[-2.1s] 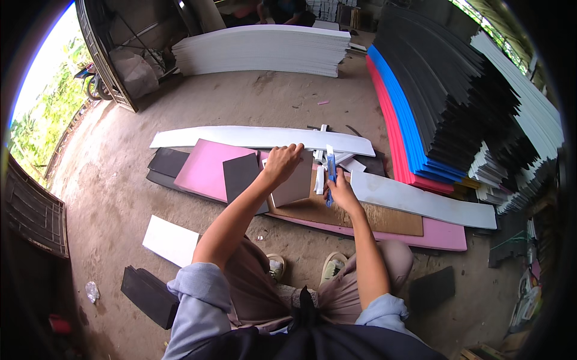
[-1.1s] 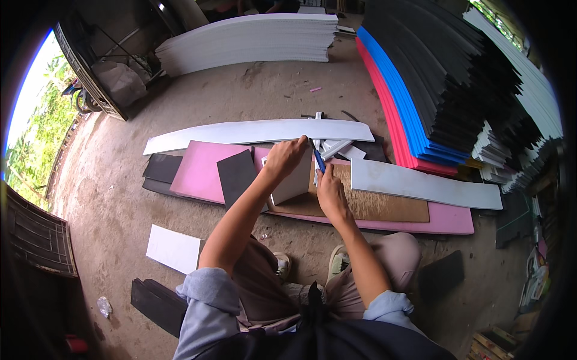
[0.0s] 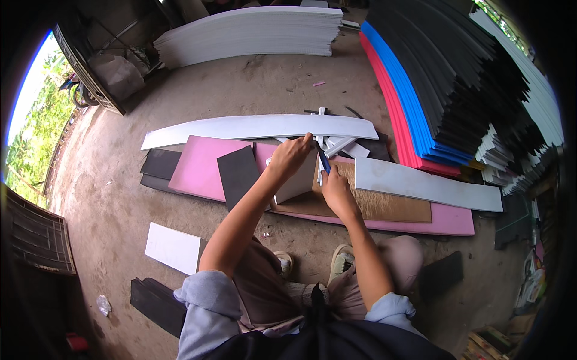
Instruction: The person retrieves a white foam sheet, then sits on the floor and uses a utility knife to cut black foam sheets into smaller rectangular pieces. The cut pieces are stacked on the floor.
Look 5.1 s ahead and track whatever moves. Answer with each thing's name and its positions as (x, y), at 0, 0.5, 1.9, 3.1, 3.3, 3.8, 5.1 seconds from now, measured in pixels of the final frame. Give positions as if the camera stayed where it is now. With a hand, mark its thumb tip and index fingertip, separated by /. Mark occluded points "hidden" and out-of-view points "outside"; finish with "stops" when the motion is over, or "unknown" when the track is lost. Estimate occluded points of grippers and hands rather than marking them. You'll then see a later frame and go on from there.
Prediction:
blue utility knife: (325, 161) (323, 156) (323, 160) (320, 163) (319, 166) (317, 171) (313, 180)
left hand: (307, 149)/(307, 137) (307, 146)/(303, 136) (306, 147)/(301, 136) (310, 139)/(306, 136) (314, 145)/(312, 139) (314, 147)/(306, 141) (318, 155)/(309, 146)
right hand: (323, 172)/(331, 173) (322, 166)/(326, 169) (324, 172)/(331, 171) (322, 174)/(328, 175) (318, 175)/(326, 176) (316, 182)/(324, 184) (311, 189)/(317, 191)

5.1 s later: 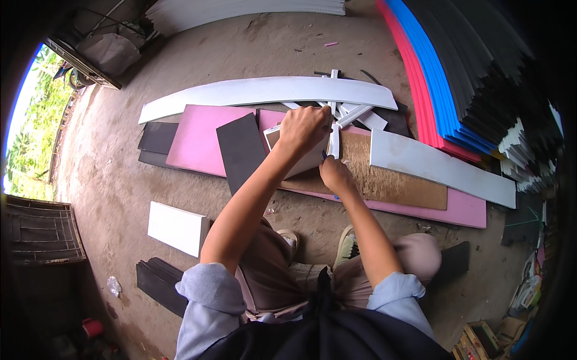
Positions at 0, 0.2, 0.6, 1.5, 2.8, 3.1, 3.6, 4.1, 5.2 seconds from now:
blue utility knife: (325, 157) (325, 161) (327, 163) (323, 189) (341, 128) (308, 144) (315, 146) stops
white rectangular foam piece: (303, 156) (304, 155) (303, 156) (298, 157) (246, 132) (243, 137) (218, 161) (143, 267) (161, 291)
left hand: (331, 130)/(320, 118) (331, 131)/(323, 119) (328, 125)/(319, 116) (326, 124)/(314, 114) (214, 147)/(210, 137) (244, 172)/(233, 161) (238, 201)/(220, 184) (179, 276)/(167, 283) (175, 302)/(181, 293)
right hand: (322, 165)/(329, 166) (322, 166)/(329, 168) (323, 170)/(329, 175) (321, 195)/(328, 194) (333, 130)/(342, 123) (309, 149)/(313, 139) (263, 172)/(255, 156) (178, 259)/(175, 250) (184, 296)/(171, 294)

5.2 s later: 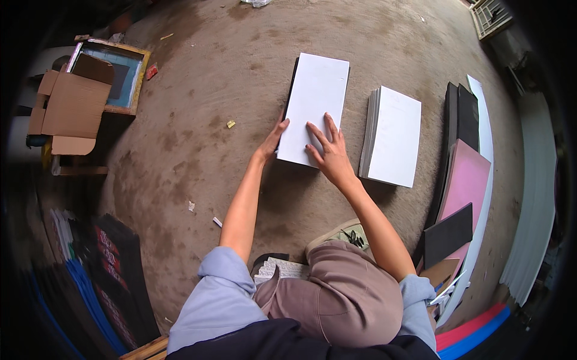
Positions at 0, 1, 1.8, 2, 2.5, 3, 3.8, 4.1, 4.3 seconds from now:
blue utility knife: (436, 288) (436, 288) (436, 288) (437, 288) (427, 323) (399, 348) (415, 351) (431, 332) (435, 318)
white rectangular foam piece: (315, 108) (348, 108) (361, 119) stops
long white foam sheet: (383, 359) (383, 359) (383, 359) (383, 359) (383, 359) (384, 359) (390, 345) (410, 320) (413, 318)
left hand: (288, 121)/(288, 116) (329, 125)/(340, 105) (439, 247)/(443, 247) (438, 256)/(440, 259) (458, 248)/(461, 250) (411, 318)/(417, 312) (409, 298)/(406, 291) (434, 259)/(433, 251) (433, 253)/(438, 244)
right hand: (308, 147)/(310, 124) (346, 146)/(349, 128) (435, 306)/(437, 303) (425, 285)/(432, 287) (425, 317)/(420, 316) (397, 341)/(393, 339) (403, 340)/(400, 339) (420, 319)/(416, 319) (419, 305)/(419, 308)

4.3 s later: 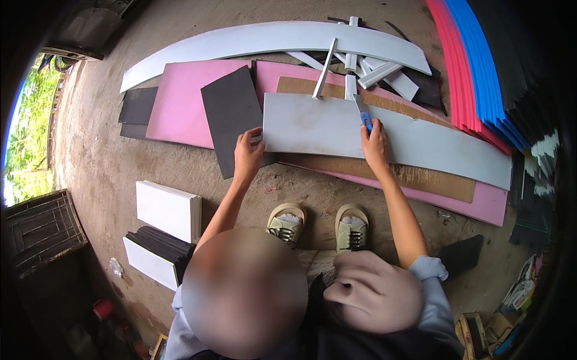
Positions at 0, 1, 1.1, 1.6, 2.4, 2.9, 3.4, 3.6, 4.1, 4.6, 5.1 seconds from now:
blue utility knife: (366, 121) (391, 117) (396, 117) (409, 121) (418, 132) stops
long white foam sheet: (386, 136) (402, 142) (407, 142) (405, 139) (403, 158) (402, 134) stops
black rectangular foam piece: (234, 120) (282, 113) (294, 125) (331, 120) (331, 148) (331, 120) (328, 123) (335, 123) stops
left hand: (262, 142)/(254, 131) (200, 111)/(208, 108) (221, 103)/(227, 105) (281, 106)/(268, 93) (285, 154)/(275, 144) (283, 126)/(273, 109) (279, 137)/(276, 122) stops
right hand: (364, 125)/(372, 121) (389, 120)/(395, 116) (393, 120)/(400, 116) (408, 126)/(419, 120) (382, 153)/(391, 137) (380, 122)/(394, 107) (365, 92)/(369, 81) (389, 125)/(402, 115) (385, 134)/(398, 121) stops

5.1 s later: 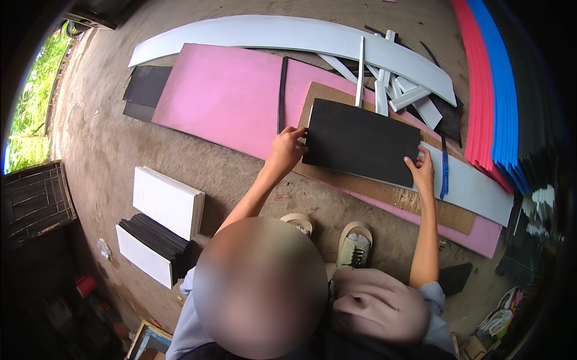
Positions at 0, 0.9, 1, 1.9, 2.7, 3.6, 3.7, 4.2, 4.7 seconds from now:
blue utility knife: (444, 169) (444, 169) (444, 169) (444, 169) (429, 154) (410, 167) (408, 159) (400, 138) (388, 179)
black rectangular foam piece: (362, 142) (359, 143) (359, 143) (338, 130) (340, 137) stops
left hand: (306, 148)/(307, 129) (304, 145)/(300, 126) (304, 145)/(300, 126) (280, 134)/(275, 118) (362, 183)/(376, 145) (359, 180)/(381, 147) stops
right hand: (406, 159)/(418, 147) (401, 160)/(414, 147) (402, 159)/(413, 147) (434, 160)/(438, 149) (422, 167)/(432, 163) (398, 167)/(401, 165) (394, 159)/(399, 159) (389, 137)/(388, 144) (377, 178)/(377, 183)

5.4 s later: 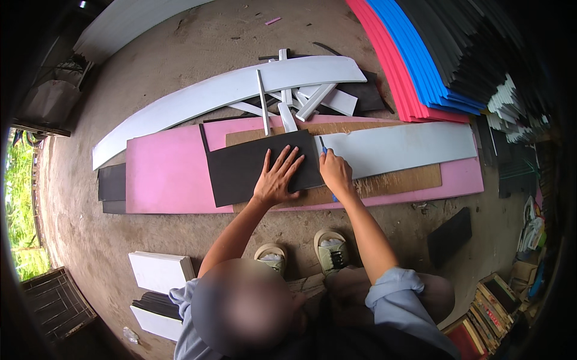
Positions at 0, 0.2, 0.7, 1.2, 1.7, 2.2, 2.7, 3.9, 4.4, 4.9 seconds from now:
blue utility knife: (325, 153) (313, 145) (318, 179) (339, 196) (315, 156) (335, 153) (353, 155) (424, 180) (399, 138) (354, 145)
long white foam sheet: (352, 154) (352, 154) (352, 154) (352, 154) (336, 157) (336, 158) (344, 159) (376, 183) (359, 150) (352, 143)
black rectangular foam piece: (264, 167) (264, 167) (264, 167) (263, 167) (200, 164) (164, 167) stops
left hand: (299, 195)/(303, 155) (299, 194)/(300, 154) (297, 193)/(298, 155) (312, 188)/(304, 152) (249, 179)/(245, 154) (265, 155)/(262, 133) (302, 165)/(299, 140) (322, 184)/(327, 172) (317, 155)/(317, 142) (322, 148)/(320, 137)
right hand: (322, 154)/(327, 159) (310, 146)/(315, 153) (314, 176)/(318, 181) (330, 189)/(332, 199) (313, 162)/(318, 159) (331, 161)/(335, 154) (344, 162)/(348, 160) (408, 169)/(419, 174) (394, 130)/(396, 130) (350, 156)/(357, 154)

